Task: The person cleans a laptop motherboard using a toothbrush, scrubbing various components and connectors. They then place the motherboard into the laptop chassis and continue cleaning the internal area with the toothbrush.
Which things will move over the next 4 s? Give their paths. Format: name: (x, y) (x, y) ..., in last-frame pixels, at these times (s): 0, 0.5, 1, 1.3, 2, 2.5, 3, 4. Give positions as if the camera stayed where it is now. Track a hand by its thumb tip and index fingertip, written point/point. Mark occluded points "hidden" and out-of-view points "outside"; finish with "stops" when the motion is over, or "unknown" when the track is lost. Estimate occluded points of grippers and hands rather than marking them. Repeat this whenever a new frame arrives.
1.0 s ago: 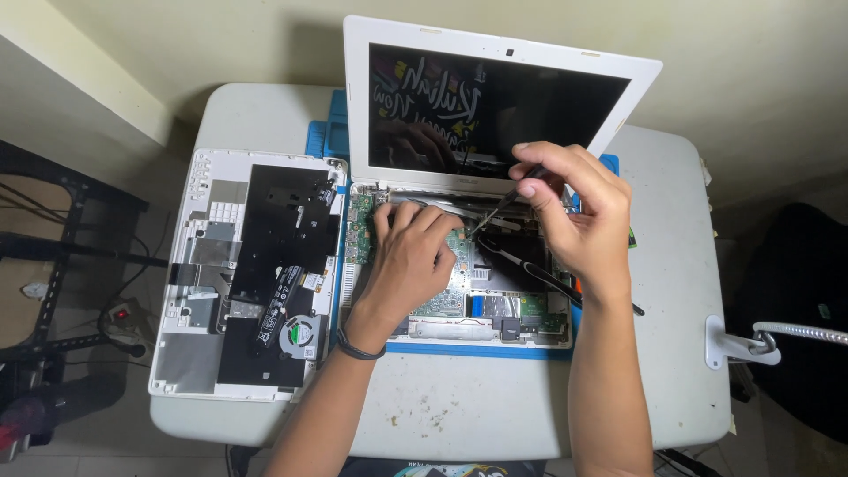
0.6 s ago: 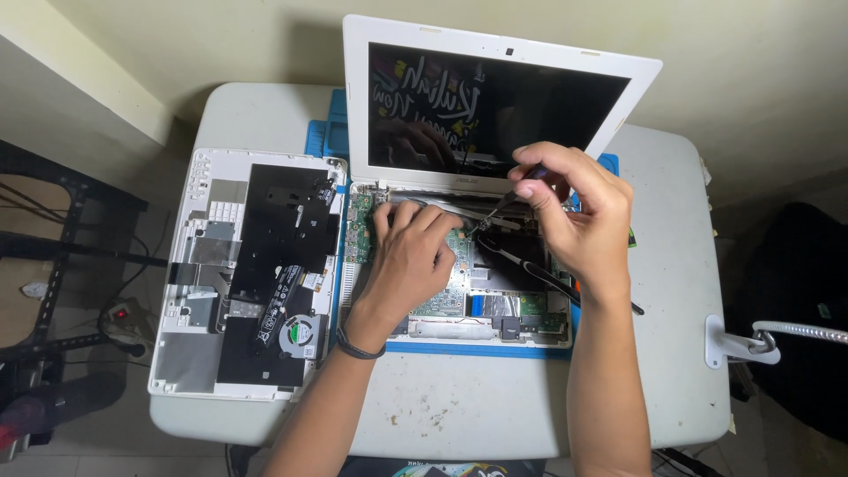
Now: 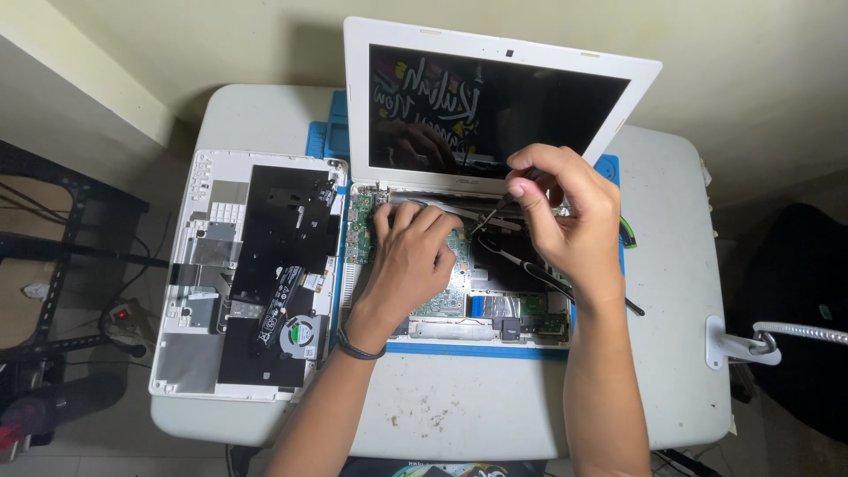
black precision screwdriver with blue cap: (506, 200) (548, 172) (538, 200) (540, 201) stops
left hand: (439, 245)/(460, 229) (446, 247)/(464, 214) (465, 236)/(467, 225) stops
right hand: (514, 174)/(512, 165) (591, 139)/(605, 124) (585, 182)/(597, 163) (584, 188)/(595, 167) (588, 191)/(594, 171) (587, 190)/(592, 171) (583, 188)/(589, 170) (590, 186)/(594, 169)

